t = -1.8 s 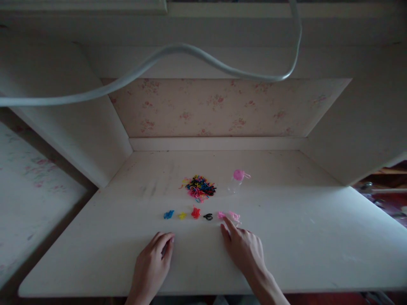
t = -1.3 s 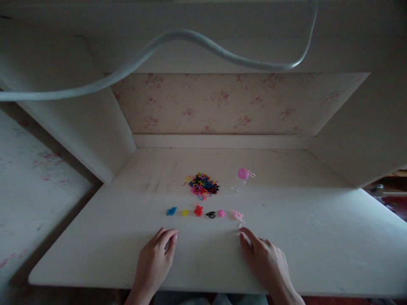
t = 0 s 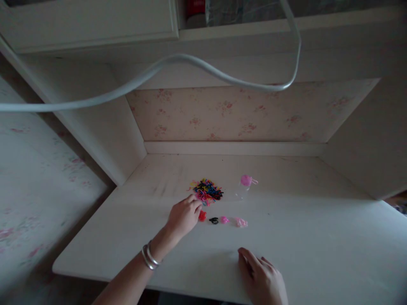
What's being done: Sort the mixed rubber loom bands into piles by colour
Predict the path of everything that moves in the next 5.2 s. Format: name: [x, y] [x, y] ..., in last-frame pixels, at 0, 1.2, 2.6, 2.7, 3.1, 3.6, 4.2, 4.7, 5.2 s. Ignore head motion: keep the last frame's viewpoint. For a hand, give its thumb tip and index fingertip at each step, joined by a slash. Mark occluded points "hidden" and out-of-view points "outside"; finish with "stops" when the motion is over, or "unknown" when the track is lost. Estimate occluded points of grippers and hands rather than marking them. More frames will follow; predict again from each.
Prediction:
black loom band: hidden hidden hidden hidden hidden [217, 196] [221, 195] [213, 220] [213, 221]
left hand: [200, 206]/[202, 207] [202, 199]/[201, 199] [163, 237]/[163, 235] [157, 239]/[156, 236] [157, 238]/[158, 237] [158, 240]/[160, 238] stops
right hand: [243, 257]/[238, 254] [243, 255]/[237, 253] [241, 257]/[235, 255] [240, 256]/[235, 254] [229, 223]/[226, 224] [218, 198]/[221, 200] [224, 194]/[224, 199] [218, 222]/[218, 229] [217, 224]/[218, 228]

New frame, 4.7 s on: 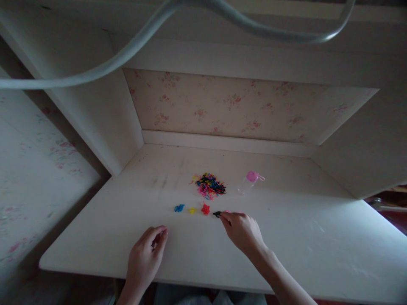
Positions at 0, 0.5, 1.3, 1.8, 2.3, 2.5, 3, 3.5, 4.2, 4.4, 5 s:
pile of blue loom bands: [179, 208] [179, 208] [179, 208] [179, 208] [179, 208] [179, 208] [179, 208] [183, 207] [177, 207] [176, 207] [170, 208]
red loom band: hidden hidden [210, 197] [209, 197] [212, 210] stops
left hand: [166, 234]/[167, 231] [166, 233]/[167, 232] [207, 200]/[206, 205] [207, 197]/[207, 201] [209, 192]/[208, 195] [206, 185]/[203, 189] [182, 205]/[181, 208] [184, 207]/[184, 205] [174, 210]/[179, 205] [181, 211]/[185, 206] [188, 213]/[193, 214]
right hand: [225, 216]/[224, 223] [223, 218]/[223, 222] [247, 246]/[241, 245] [248, 245]/[241, 246] [249, 245]/[241, 246] [248, 245]/[241, 245] [246, 246]/[240, 245] [244, 246]/[238, 246] stops

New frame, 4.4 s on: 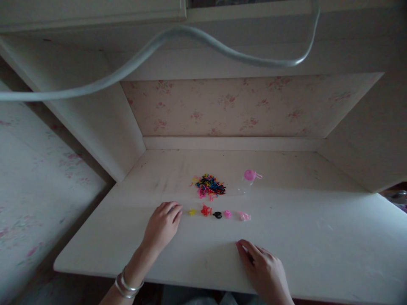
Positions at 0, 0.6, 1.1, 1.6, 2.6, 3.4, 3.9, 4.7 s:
pile of red loom bands: [206, 211] [206, 211] [206, 211] [206, 211] [209, 213] [206, 217] stops
left hand: [180, 213]/[184, 208] [188, 215]/[193, 215] [184, 214]/[191, 215] [191, 215]/[196, 210] [211, 216]/[214, 215] [211, 214]/[213, 218] [167, 246]/[169, 242] [197, 222]/[201, 217]
right hand: [242, 247]/[238, 245] [242, 247]/[238, 246] [243, 247]/[238, 246] [242, 246]/[238, 247] [243, 247]/[238, 247] [242, 248]/[238, 248] [230, 204]/[227, 200] [227, 193]/[226, 196]

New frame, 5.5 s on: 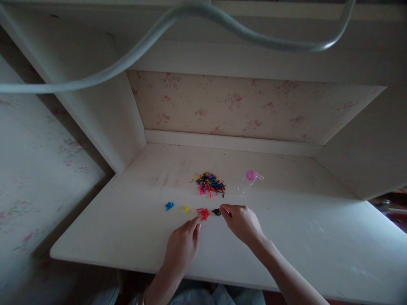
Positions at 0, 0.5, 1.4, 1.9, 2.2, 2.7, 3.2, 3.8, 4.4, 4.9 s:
black loom band: [223, 195] [223, 195] [223, 195] [224, 195] [221, 209] [219, 216] hidden hidden hidden hidden
pink loom band: hidden hidden hidden hidden hidden hidden hidden [199, 190] [223, 210] [228, 217]
left hand: [198, 226]/[202, 219] [196, 236]/[201, 232] [224, 203]/[221, 203] [225, 195]/[222, 197] [220, 210]/[219, 212] [219, 219]/[218, 218] [185, 225]/[184, 226] [180, 230]/[182, 234] [183, 235]/[184, 235] [186, 236]/[188, 234]
right hand: [223, 209]/[224, 217] [220, 216]/[219, 218] [241, 248]/[234, 246] [243, 249]/[236, 249] [242, 248]/[235, 248] [240, 248]/[234, 249] [237, 235]/[233, 232] [201, 194]/[201, 197] [227, 211]/[223, 208] [237, 225]/[229, 219]

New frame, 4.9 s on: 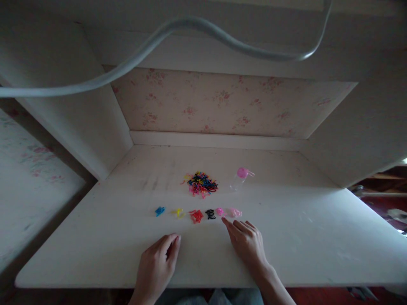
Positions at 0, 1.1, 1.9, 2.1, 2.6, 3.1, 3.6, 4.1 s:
pink loom band: hidden hidden [194, 185] [194, 189] [227, 213] [232, 220] [229, 220] [223, 215]
left hand: [178, 242]/[180, 240] [183, 235]/[184, 236] [193, 184]/[192, 184] [193, 188]/[192, 188] [221, 217]/[227, 213] [218, 226]/[224, 218] [172, 238]/[176, 231] [172, 239]/[176, 232]
right hand: [231, 224]/[223, 219] [235, 236]/[230, 234] [236, 230]/[231, 232] [236, 230]/[231, 232] [237, 230]/[232, 235] [238, 230]/[233, 234] [234, 225]/[228, 224] [229, 221]/[224, 219]

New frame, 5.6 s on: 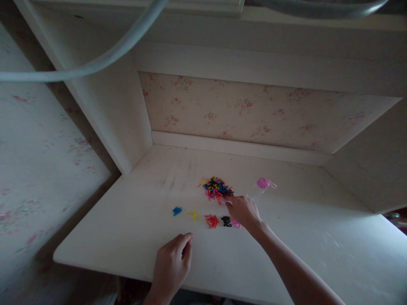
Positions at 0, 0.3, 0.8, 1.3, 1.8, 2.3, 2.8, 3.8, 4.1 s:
pink loom band: hidden hidden [223, 198] [224, 205] [222, 214] hidden hidden hidden hidden
left hand: [187, 243]/[194, 238] [188, 242]/[194, 238] [188, 243]/[194, 239] [188, 244]/[195, 239] [189, 243]/[195, 238] [191, 243]/[197, 238] [198, 227]/[201, 225] [206, 194]/[208, 193] [208, 193]/[206, 192]
right hand: [228, 202]/[227, 202] [226, 200]/[226, 204] [226, 199]/[225, 202] [228, 208]/[225, 210] [225, 216]/[222, 220] [276, 242]/[273, 240] [270, 242]/[264, 242] [273, 240]/[266, 239] [274, 239]/[266, 239]

